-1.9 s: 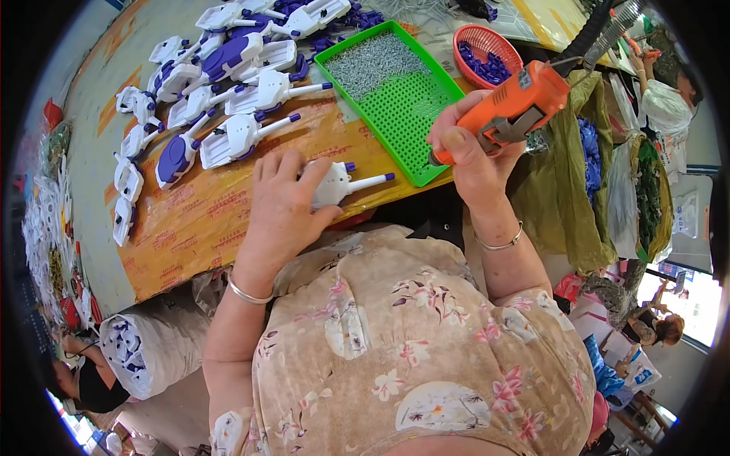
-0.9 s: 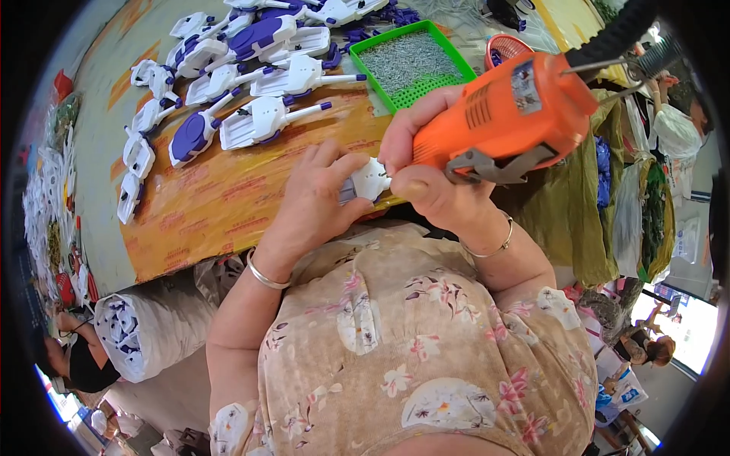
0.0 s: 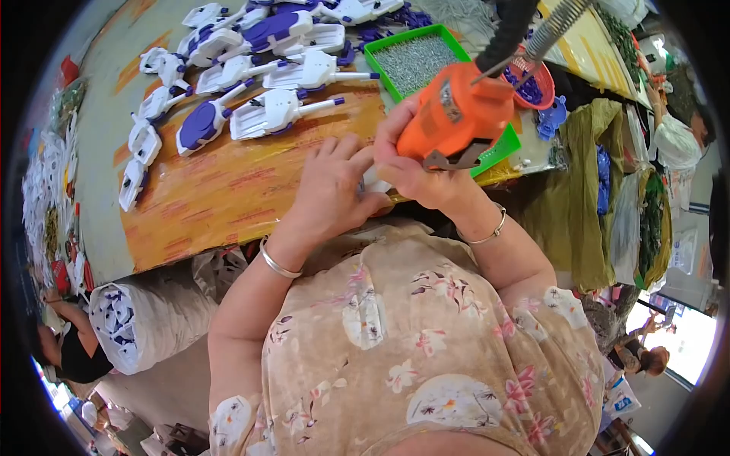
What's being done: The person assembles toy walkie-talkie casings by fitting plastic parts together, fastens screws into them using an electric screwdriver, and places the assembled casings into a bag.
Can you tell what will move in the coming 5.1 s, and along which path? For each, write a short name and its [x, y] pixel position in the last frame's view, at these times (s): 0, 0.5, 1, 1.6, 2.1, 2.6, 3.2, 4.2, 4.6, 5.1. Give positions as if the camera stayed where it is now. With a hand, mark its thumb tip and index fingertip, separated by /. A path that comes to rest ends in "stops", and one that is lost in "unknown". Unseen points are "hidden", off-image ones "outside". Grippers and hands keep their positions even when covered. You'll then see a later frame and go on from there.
orange electric screwdriver: [459, 116] [508, 129] [564, 120] [557, 131] [555, 132] [566, 135] [485, 116] [569, 119] [565, 121] [563, 120]
white and purple toy walkie-talkie casing: [372, 180] [259, 190] stops
white and purple toy walkie-talkie casing: [266, 113] [266, 113] [347, 147] [379, 175] [378, 176] [380, 175] [378, 179] [372, 177] [386, 174] [390, 174]
left hand: [378, 196]/[384, 156] [272, 172]/[261, 135] [344, 170]/[345, 126] [371, 200]/[381, 154] [370, 200]/[381, 154] [373, 200]/[382, 156] [374, 199]/[383, 158] [366, 155]/[331, 148] [361, 181]/[361, 144] [366, 190]/[370, 147]
right hand: [383, 169]/[388, 149] [451, 169]/[458, 128] [509, 126]/[515, 108] [504, 132]/[513, 126] [493, 136]/[511, 124] [492, 156]/[491, 126] [398, 161]/[418, 131] [516, 117]/[526, 110] [519, 119]/[525, 110] [500, 122]/[521, 117]

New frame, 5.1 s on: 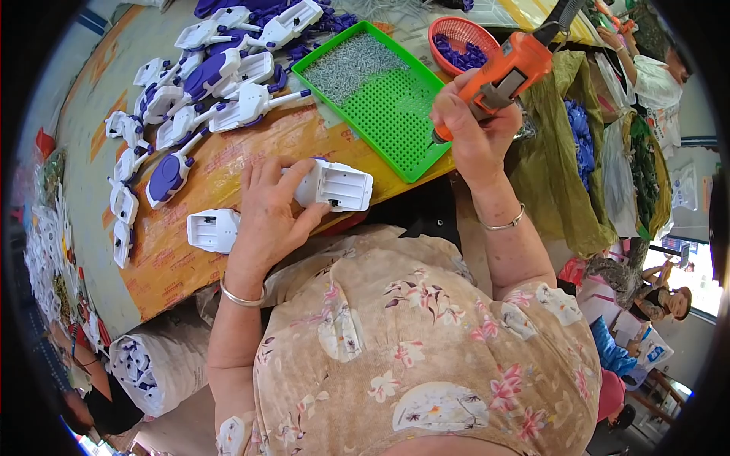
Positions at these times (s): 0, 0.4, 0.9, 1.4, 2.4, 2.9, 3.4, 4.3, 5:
orange electric screwdriver: [502, 80] [513, 89] [415, 90] [374, 92] [497, 95] [517, 101] [421, 106] [432, 115] [430, 138]
white and purple toy walkie-talkie casing: [218, 230] [218, 230] [218, 230] [218, 230] [218, 230] [218, 230] [218, 230] [218, 230] [235, 244]
white and purple toy walkie-talkie casing: [335, 186] [341, 183] [341, 184] [342, 183] [348, 174] [347, 173] [343, 174] [346, 171] [230, 214]
left hand: [320, 205]/[313, 163] [327, 208]/[324, 162] [330, 210]/[328, 163] [332, 206]/[329, 162] [337, 205]/[341, 185] [339, 203]/[343, 183] [341, 206]/[347, 184] [339, 202]/[349, 173] [233, 249]/[213, 203]
right hand: [430, 103]/[453, 90] [435, 123]/[434, 94] [331, 164]/[331, 112] [310, 154]/[324, 112] [439, 114]/[449, 101] [448, 129]/[457, 96] [329, 185]/[356, 142] [359, 180]/[368, 127] [366, 183]/[385, 131]

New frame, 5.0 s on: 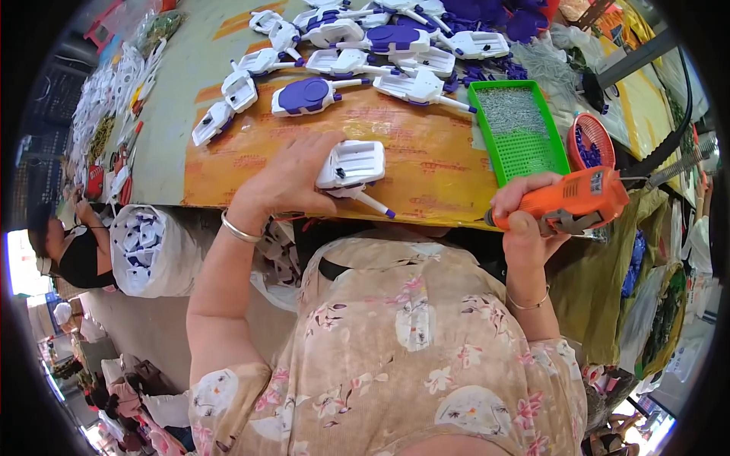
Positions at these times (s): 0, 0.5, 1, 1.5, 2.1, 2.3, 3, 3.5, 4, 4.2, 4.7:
orange electric screwdriver: [565, 202] [569, 189] [559, 186] [560, 196] [556, 217] [554, 205] [587, 213] [617, 177] [617, 184] [616, 182] [624, 194]
white and purple toy walkie-talkie casing: [342, 190] [240, 235] hidden hidden hidden hidden hidden hidden hidden hidden hidden
white and purple toy walkie-talkie casing: [350, 163] [214, 221] hidden hidden hidden hidden hidden hidden hidden hidden hidden
white and purple toy walkie-talkie casing: [477, 44] [477, 44] [477, 44] [477, 44] [477, 44] [477, 44] [492, 33] [446, 193] [459, 199] stops
left hand: [332, 194]/[342, 144] [236, 270]/[235, 205] [260, 246]/[252, 244] [408, 83]/[408, 54] [450, 63]/[456, 43] [442, 75]/[445, 48] [480, 59]/[467, 19] [423, 212]/[442, 171] [435, 217]/[458, 178] stops
right hand: [508, 207]/[535, 178] [538, 198]/[550, 164] [521, 192]/[533, 161] [492, 208]/[524, 179] [488, 221]/[523, 197] [488, 216]/[521, 191] [515, 227]/[554, 181] [578, 165]/[583, 165] [581, 168]/[586, 169] [578, 166]/[585, 168] [578, 183]/[574, 178]

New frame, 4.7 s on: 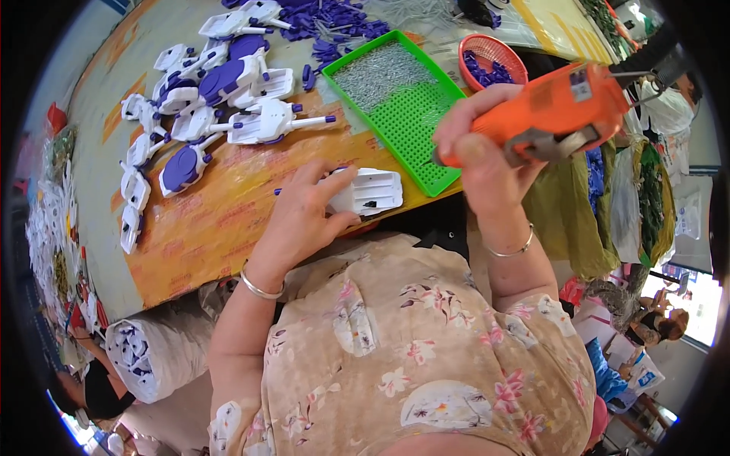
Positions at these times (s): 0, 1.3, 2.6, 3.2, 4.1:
orange electric screwdriver: [538, 116] [491, 102] [551, 123] [454, 121] [541, 103]
white and purple toy walkie-talkie casing: [366, 192] [364, 188] [370, 178] [367, 182] [315, 188]
left hand: [350, 219]/[354, 173] [352, 218]/[353, 173] [361, 213]/[366, 191] [363, 215]/[371, 190] [337, 199]/[304, 194]
right hand: [466, 132]/[463, 125] [403, 137]/[418, 103] [490, 135]/[480, 116] [375, 173]/[396, 146] [478, 117]/[483, 108]

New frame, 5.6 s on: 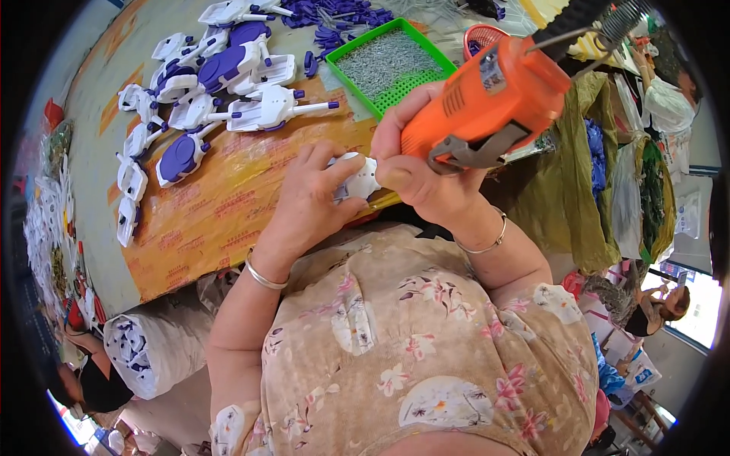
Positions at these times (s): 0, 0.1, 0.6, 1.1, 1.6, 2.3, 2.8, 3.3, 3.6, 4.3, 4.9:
orange electric screwdriver: [485, 105] [475, 103] [421, 111] [496, 126] [539, 118] [546, 107] [545, 111] [546, 111] [473, 98] [414, 114] [545, 90]
white and purple toy walkie-talkie casing: [356, 177] [353, 177] [352, 186] [294, 197] [213, 212] stops
white and purple toy walkie-talkie casing: [263, 108] [263, 108] [263, 108] [263, 108] [288, 113] [352, 177] [352, 179] [351, 180] [351, 181] [343, 187] [332, 168]
left hand: [354, 202]/[362, 165] [355, 201]/[362, 164] [357, 201]/[364, 165] [302, 220]/[299, 180] [288, 142]/[281, 127] [344, 207]/[347, 160] [342, 204]/[343, 159] [351, 204]/[351, 164] [351, 205]/[352, 165] [353, 205]/[354, 166] [348, 187]/[323, 148]
right hand: [376, 184]/[399, 99] [374, 181]/[387, 102] [344, 172]/[351, 112] [408, 172]/[417, 122] [460, 143]/[488, 101] [483, 115]/[500, 108] [483, 117]/[500, 107] [481, 136]/[471, 104] [358, 179]/[384, 128] [340, 170]/[352, 121] [465, 113]/[485, 90]

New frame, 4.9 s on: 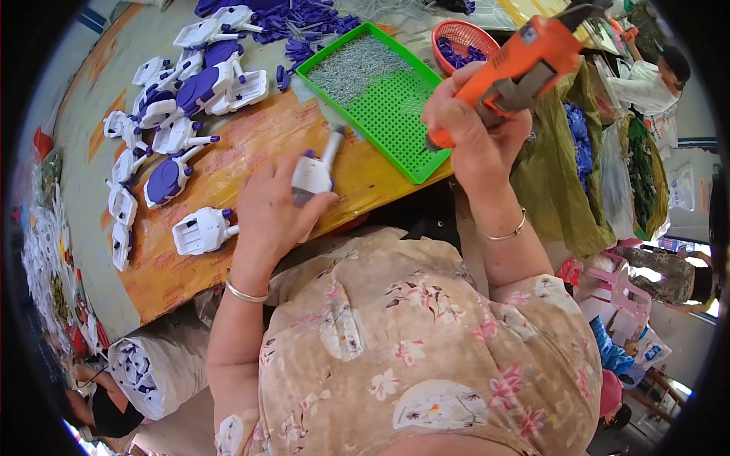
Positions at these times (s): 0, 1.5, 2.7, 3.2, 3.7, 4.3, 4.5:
orange electric screwdriver: [511, 78] [450, 94] [432, 84] [465, 105] [459, 108] [410, 79] [406, 78]
white and purple toy walkie-talkie casing: [310, 178] [339, 179] [332, 182] stops
left hand: [329, 196]/[302, 159] [336, 209]/[332, 164] [340, 207]/[333, 163] [350, 192]/[343, 188] [352, 195]/[348, 185] [344, 204]/[331, 161] [344, 203]/[332, 161]
right hand: [431, 110]/[451, 85] [355, 156]/[368, 107] [337, 147]/[356, 102] [375, 194]/[389, 103] [361, 190]/[378, 111] [335, 140]/[350, 102] [333, 142]/[343, 105]

